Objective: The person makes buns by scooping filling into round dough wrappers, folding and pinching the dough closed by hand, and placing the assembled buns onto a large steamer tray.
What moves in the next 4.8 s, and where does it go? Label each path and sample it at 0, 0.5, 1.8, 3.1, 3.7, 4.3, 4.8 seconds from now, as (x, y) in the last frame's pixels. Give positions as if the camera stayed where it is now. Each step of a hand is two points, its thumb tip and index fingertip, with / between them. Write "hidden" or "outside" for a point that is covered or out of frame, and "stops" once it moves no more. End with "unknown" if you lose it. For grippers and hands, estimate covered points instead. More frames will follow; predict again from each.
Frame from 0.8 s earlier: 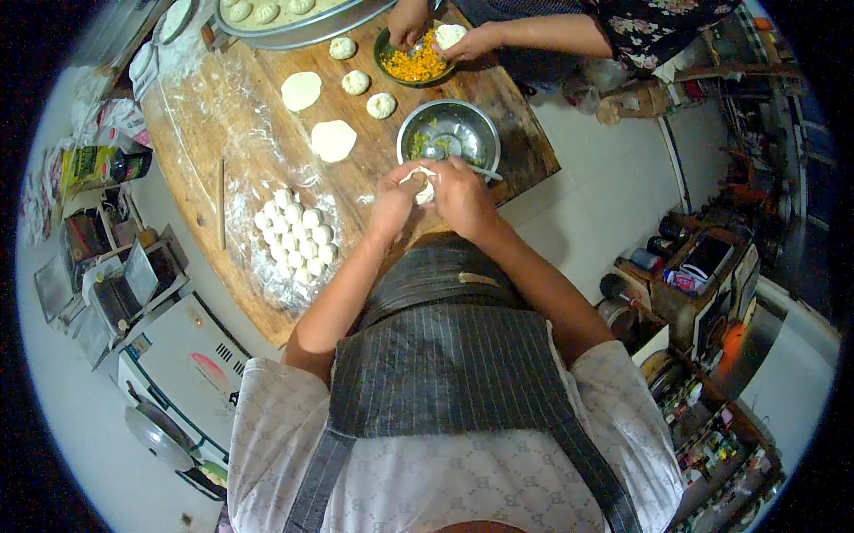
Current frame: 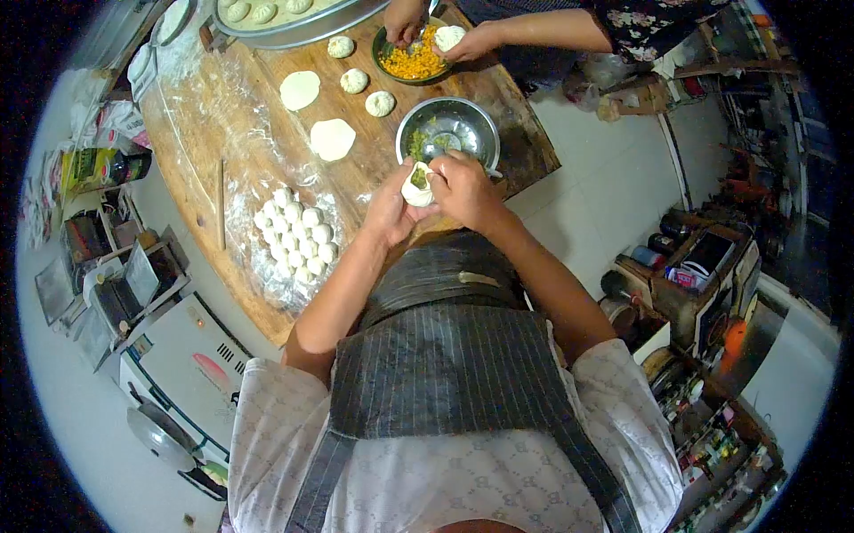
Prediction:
white filled dough bun: (419, 185) (420, 181) (412, 193) (401, 197) (395, 196) (390, 171) (396, 175)
left hand: (405, 160)/(428, 165) (400, 158)/(427, 159) (404, 162)/(423, 172) (392, 173)/(414, 185) (385, 170)/(410, 181) (371, 149)/(396, 159) (380, 151)/(403, 161)
right hand: (433, 177)/(436, 172) (434, 171)/(432, 165) (419, 180)/(423, 178) (435, 162)/(433, 160) (467, 146)/(468, 146) (406, 160)/(411, 162) (403, 170)/(406, 167)

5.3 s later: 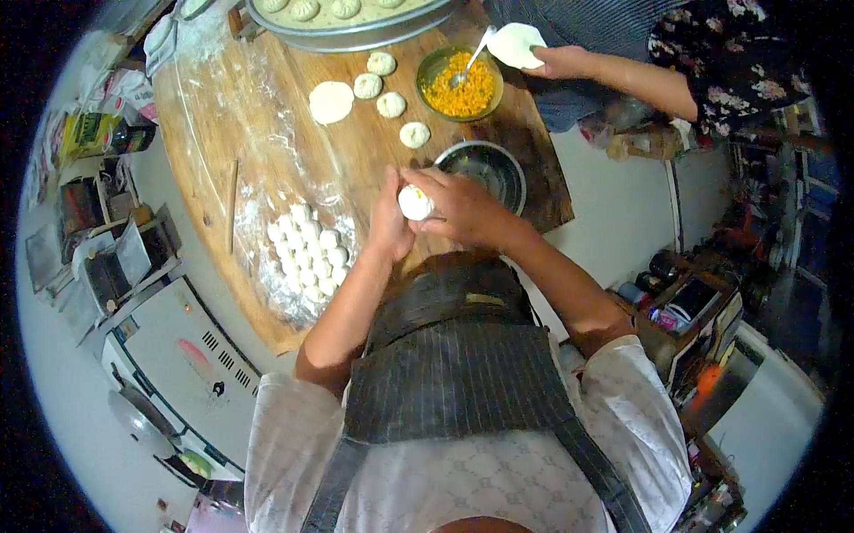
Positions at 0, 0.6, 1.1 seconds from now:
white filled dough bun: (415, 203) outside outside
left hand: (388, 167)/(422, 170) (329, 142)/(357, 137) (324, 154)/(344, 159)
right hand: (419, 227)/(410, 171) outside outside

